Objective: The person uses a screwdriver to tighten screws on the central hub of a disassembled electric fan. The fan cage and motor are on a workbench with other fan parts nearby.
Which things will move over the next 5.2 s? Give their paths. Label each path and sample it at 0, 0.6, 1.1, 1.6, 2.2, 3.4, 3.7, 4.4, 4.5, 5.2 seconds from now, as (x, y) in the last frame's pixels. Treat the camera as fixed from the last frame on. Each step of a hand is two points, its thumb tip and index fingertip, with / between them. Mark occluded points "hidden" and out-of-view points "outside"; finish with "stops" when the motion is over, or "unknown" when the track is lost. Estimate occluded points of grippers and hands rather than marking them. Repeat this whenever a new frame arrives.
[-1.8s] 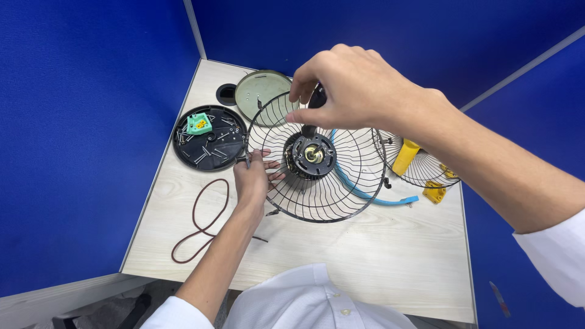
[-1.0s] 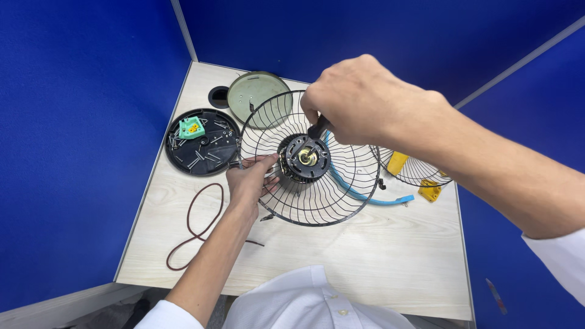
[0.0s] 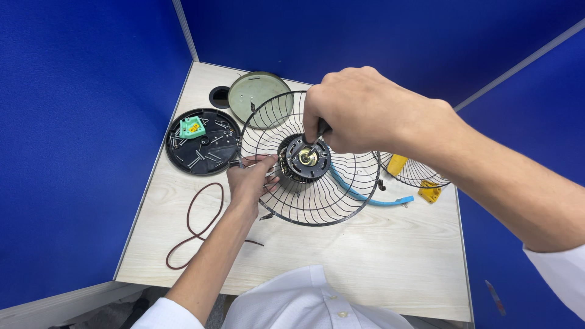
black-handled screwdriver: (323, 128) (310, 119) (302, 119) (303, 106) (319, 108) (356, 115) (351, 117) (378, 121) (376, 122) (366, 119)
left hand: (275, 157)/(269, 162) (257, 158)/(186, 156) (296, 161)/(292, 154) (300, 154)/(291, 151) (299, 155)/(288, 151) (278, 169)/(290, 151) (287, 167)/(289, 154) (332, 189)/(312, 138) stops
right hand: (331, 136)/(313, 134) (297, 105)/(296, 81) (288, 131)/(294, 105) (288, 103)/(289, 101) (312, 89)/(325, 90) (376, 119)/(361, 124) (372, 131)/(375, 118) (393, 108)/(395, 87) (389, 109)/(392, 87) (376, 113)/(378, 91)

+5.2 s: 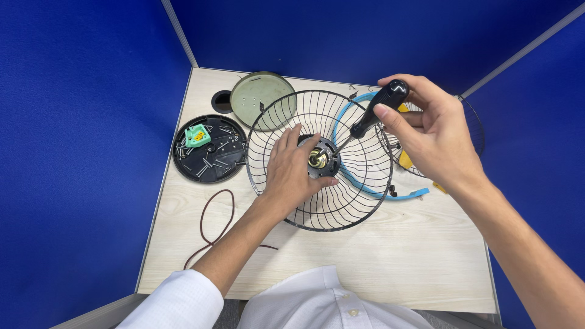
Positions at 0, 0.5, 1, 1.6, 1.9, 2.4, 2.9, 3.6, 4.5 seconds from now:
black-handled screwdriver: (368, 119) (368, 122) (361, 128) (357, 117) (365, 122) (366, 123) (378, 123) (360, 129) (342, 119)
left hand: (337, 190)/(315, 140) (337, 189)/(314, 139) (337, 190)/(317, 137) (338, 189)/(317, 137) (337, 190)/(315, 137) (337, 193)/(314, 138) (336, 194)/(315, 138) (345, 156)/(346, 150) (334, 152)/(333, 146)
right hand: (379, 112)/(379, 88) (367, 101)/(376, 102) (375, 132)/(361, 124) (353, 95)/(361, 81) (381, 104)/(366, 82) (387, 77)/(372, 90) (431, 68)/(388, 99) (399, 58)/(361, 125) (338, 105)/(337, 79)

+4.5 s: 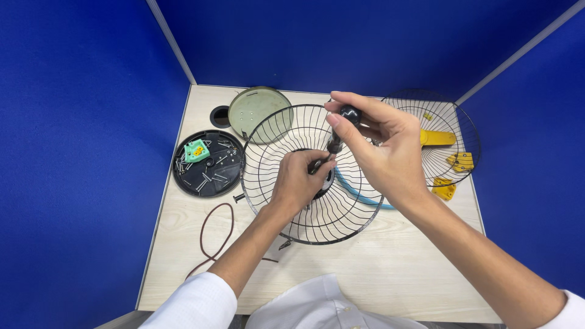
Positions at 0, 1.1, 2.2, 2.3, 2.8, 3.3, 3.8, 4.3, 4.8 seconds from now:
black-handled screwdriver: (339, 135) (343, 143) (349, 136) (348, 136) (360, 134) (356, 136) (360, 135) (355, 134) (347, 135)
left hand: (333, 164)/(332, 158) (331, 174)/(323, 166) (334, 173)/(323, 165) (335, 173)/(324, 165) stops
right hand: (336, 122)/(335, 97) (349, 99)/(348, 131) (361, 88)/(349, 121) (357, 87)/(346, 125) (379, 88)/(367, 120) (377, 84)/(354, 141) (388, 83)/(364, 138) (412, 90)/(357, 137) (373, 85)/(340, 131)

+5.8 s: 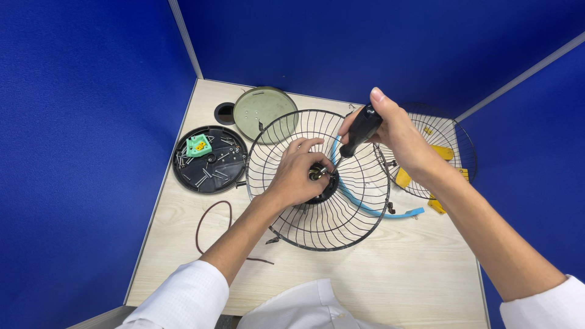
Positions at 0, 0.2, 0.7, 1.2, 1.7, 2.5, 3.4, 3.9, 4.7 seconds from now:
black-handled screwdriver: (354, 140) (350, 144) (326, 157) (342, 146) (346, 145) (352, 145) (351, 140) (357, 139) (353, 143)
left hand: (324, 183)/(329, 173) (325, 183)/(329, 173) (330, 184)/(325, 172) (330, 181)/(325, 173) (331, 178)/(326, 171) (330, 179)/(326, 171) (333, 177)/(327, 171) (334, 177)/(327, 171) (342, 172)/(335, 159)
right hand: (377, 88)/(343, 134) (370, 97)/(342, 146) (319, 125)/(322, 165) (354, 110)/(335, 129) (350, 113)/(365, 135) (362, 143)/(360, 136) (347, 118)/(360, 121) (369, 140)/(342, 122) (356, 107)/(361, 131)

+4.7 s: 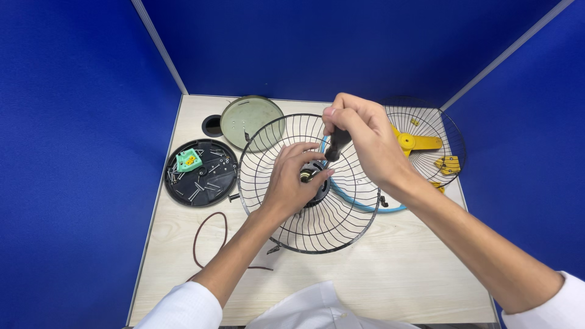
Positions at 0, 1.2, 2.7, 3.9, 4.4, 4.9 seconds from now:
black-handled screwdriver: (336, 146) (379, 144) (339, 143) (406, 165) (420, 128) (321, 150)
left hand: (332, 174)/(324, 162) (331, 189)/(321, 159) (330, 191)/(323, 164) (244, 154)/(258, 171) (293, 172)/(285, 156) (295, 176)/(294, 172)
right hand: (334, 111)/(343, 134) (427, 79)/(418, 107) (328, 120)/(330, 106) (373, 167)/(376, 162) (379, 102)/(385, 119) (325, 111)/(314, 142)

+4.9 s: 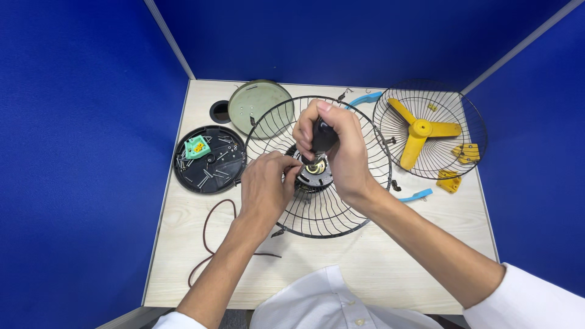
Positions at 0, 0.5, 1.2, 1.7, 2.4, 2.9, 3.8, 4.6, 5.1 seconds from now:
black-handled screwdriver: (321, 146) (315, 147) (314, 144) (312, 146) (291, 149) (290, 143) (284, 141) (296, 141) (296, 140)
right hand: (325, 103)/(314, 137) (321, 115)/(307, 144) (318, 108)/(307, 141) (315, 108)/(304, 141) (266, 135)/(303, 128) (285, 129)/(298, 121) (258, 130)/(298, 124) (296, 147)/(285, 131) (270, 143)/(286, 135)

